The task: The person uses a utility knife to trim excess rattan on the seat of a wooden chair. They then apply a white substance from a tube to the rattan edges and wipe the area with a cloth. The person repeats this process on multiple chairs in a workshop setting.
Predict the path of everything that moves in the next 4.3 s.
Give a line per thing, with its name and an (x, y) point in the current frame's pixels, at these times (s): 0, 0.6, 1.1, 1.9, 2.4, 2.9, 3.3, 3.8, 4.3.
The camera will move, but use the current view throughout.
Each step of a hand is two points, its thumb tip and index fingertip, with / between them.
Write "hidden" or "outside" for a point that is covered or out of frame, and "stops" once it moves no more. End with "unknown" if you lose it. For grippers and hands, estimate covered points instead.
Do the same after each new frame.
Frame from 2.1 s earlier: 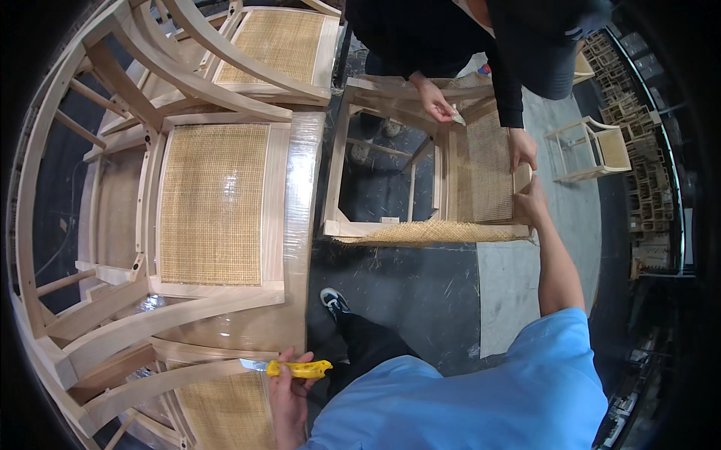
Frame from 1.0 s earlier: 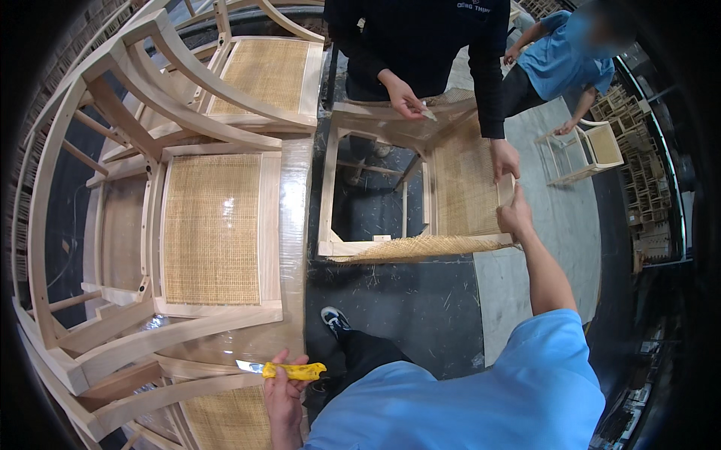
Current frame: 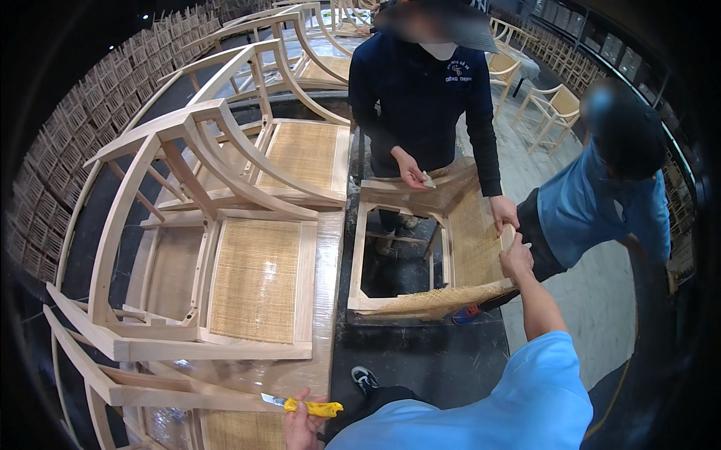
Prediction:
yellow utility knife: (306, 406) (309, 411) (327, 406) outside outside outside outside outside outside
wooden chair with untrimmed rattan sides: (436, 247) (436, 254) (434, 263) stops
left hand: (298, 401)/(308, 393) (301, 407)/(311, 398) (325, 402)/(327, 389) outside outside outside outside outside outside
right hand: (504, 252)/(516, 240) (503, 250)/(517, 238) (385, 353)/(375, 334) outside outside outside outside outside outside

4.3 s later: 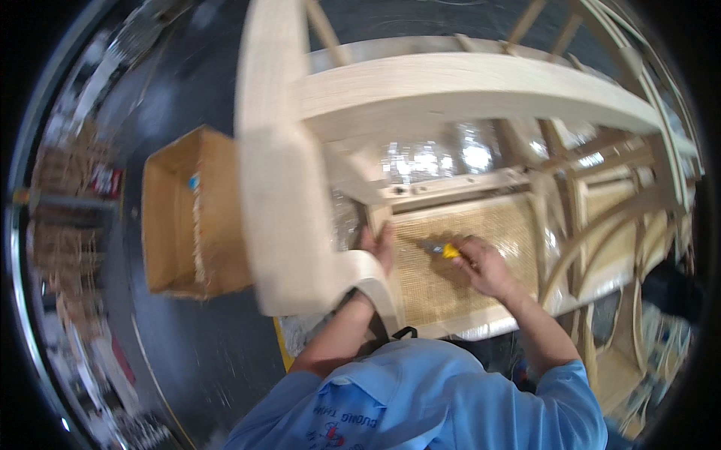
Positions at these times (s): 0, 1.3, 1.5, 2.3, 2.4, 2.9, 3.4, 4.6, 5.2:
yellow utility knife: (448, 251) (507, 361) (501, 365) (332, 315) (315, 295) (345, 334) (524, 346) (530, 213) (534, 212)
off-white wiping cloth: (300, 331) (300, 331) (304, 325) (313, 335) (311, 332) (322, 326) stops
left hand: (389, 221)/(383, 220) (341, 294)/(333, 281) (313, 308)/(293, 302) (293, 304)/(290, 291) (305, 310)/(297, 290) (284, 302)/(286, 293) (460, 317)/(470, 300) (528, 207)/(503, 194) (529, 205)/(500, 197)
right hand: (455, 260)/(453, 244) (508, 368)/(505, 358) (502, 372)/(498, 361) (317, 329)/(332, 312) (308, 312)/(322, 300) (335, 347)/(344, 330) (522, 352)/(522, 340) (536, 224)/(538, 211) (540, 221)/(543, 208)

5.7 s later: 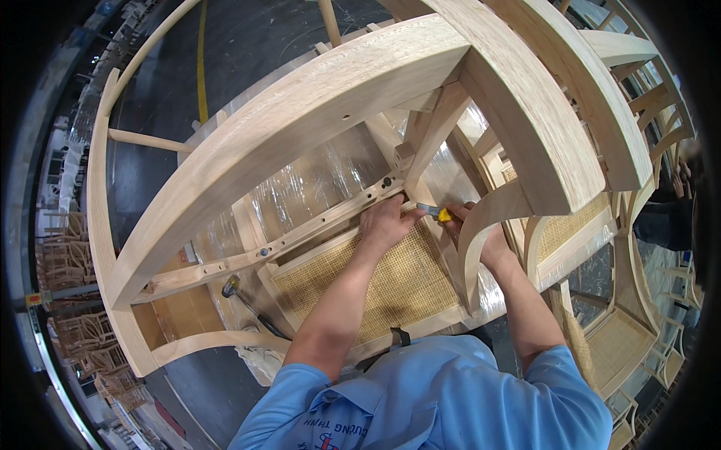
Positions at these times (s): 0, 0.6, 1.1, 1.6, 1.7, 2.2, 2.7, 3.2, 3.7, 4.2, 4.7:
yellow utility knife: (443, 215) (442, 216) (442, 214) (443, 216) (443, 216) (441, 217) (451, 218) (499, 283) (504, 334) (427, 378) (288, 364)
left hand: (428, 211)/(400, 206) (427, 211)/(398, 205) (427, 210)/(400, 209) (428, 211)/(400, 205) (427, 210)/(399, 205) (428, 211)/(399, 204) (424, 212)/(396, 202) (408, 189)/(396, 208) (441, 314)/(453, 295) (344, 389)/(340, 385) (281, 354)/(275, 352)
right hand: (454, 222)/(455, 206) (453, 225)/(455, 210) (453, 227)/(454, 212) (455, 228)/(456, 214) (455, 230)/(456, 216) (456, 231)/(456, 218) (456, 225)/(453, 221) (502, 287)/(498, 275) (513, 337)/(501, 327) (430, 379)/(424, 367) (293, 367)/(293, 352)

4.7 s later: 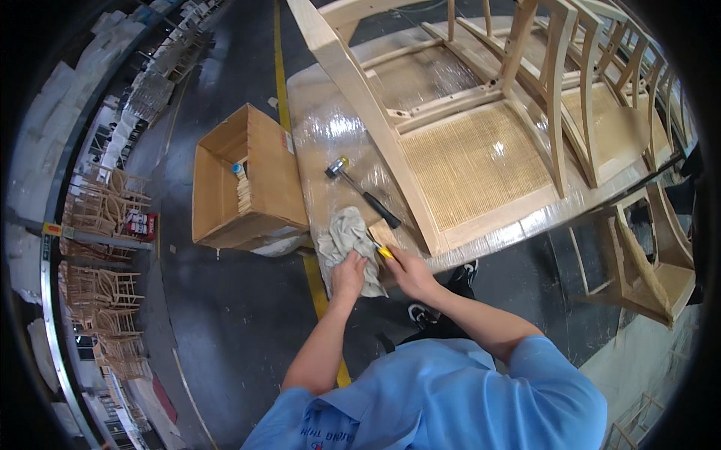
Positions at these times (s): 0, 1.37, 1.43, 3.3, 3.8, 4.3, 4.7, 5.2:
yellow utility knife: (384, 252) (381, 211) stops
wooden chair with rattan back and open sides: (439, 103) (439, 95) (425, 94) hidden hidden hidden outside outside
left hand: (365, 260)/(357, 260) (464, 236)/(462, 236) (462, 233)/(459, 232) unknown
right hand: (387, 261)/(387, 246) (416, 19)/outside (413, 15)/outside unknown

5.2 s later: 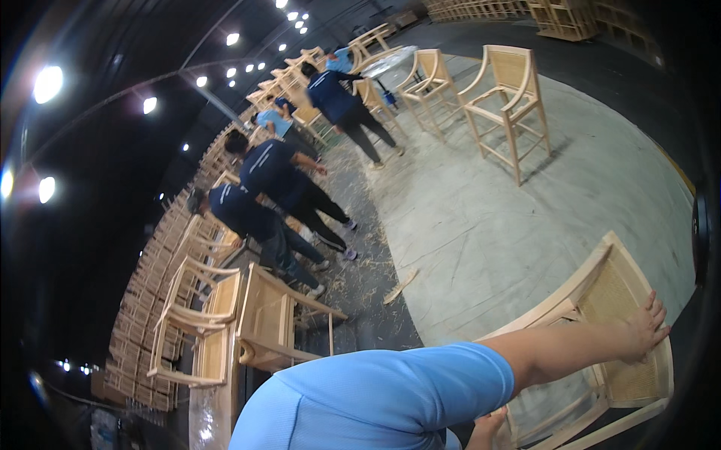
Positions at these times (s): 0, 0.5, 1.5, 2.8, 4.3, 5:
wooden chair with rattan back and open sides: (580, 366) (348, 382) stops
wooden chair with untrimmed rattan sides: (276, 321) (276, 321) (276, 321) (296, 318) (302, 317) (297, 316)
left hand: (647, 363)/(668, 326) (368, 376)/(366, 373) (295, 433)/(301, 435) (196, 380)/(193, 385) stops
right hand: (511, 399)/(499, 394) (521, 379)/(512, 383) (302, 295)/(308, 298) (276, 317)/(282, 307) (278, 298)/(283, 290) (278, 300)/(281, 288)

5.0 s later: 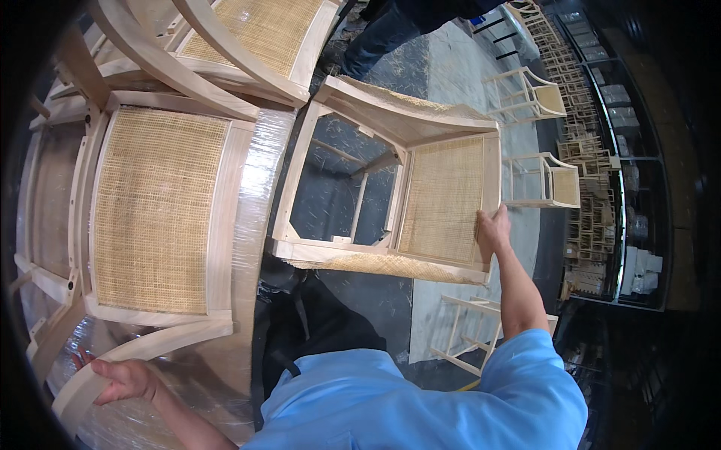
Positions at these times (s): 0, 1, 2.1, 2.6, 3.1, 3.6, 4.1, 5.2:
wooden chair with untrimmed rattan sides: (392, 189) (392, 188) (396, 188) (389, 187) (419, 194) (449, 217) (486, 282) outside
left hand: (90, 361)/(79, 368) (89, 372)/(77, 375) (92, 366)/(83, 382) (83, 355)/(75, 380) (339, 185)/(318, 181) (433, 209)/(418, 210) (504, 334)/(488, 334) unknown
right hand: (478, 211)/(495, 206) (484, 170)/(496, 162) (479, 223)/(489, 204) (471, 211)/(478, 195) (488, 229)/(492, 212) (501, 246)/(501, 231) (539, 260)/(544, 244) (345, 400)/(330, 381)

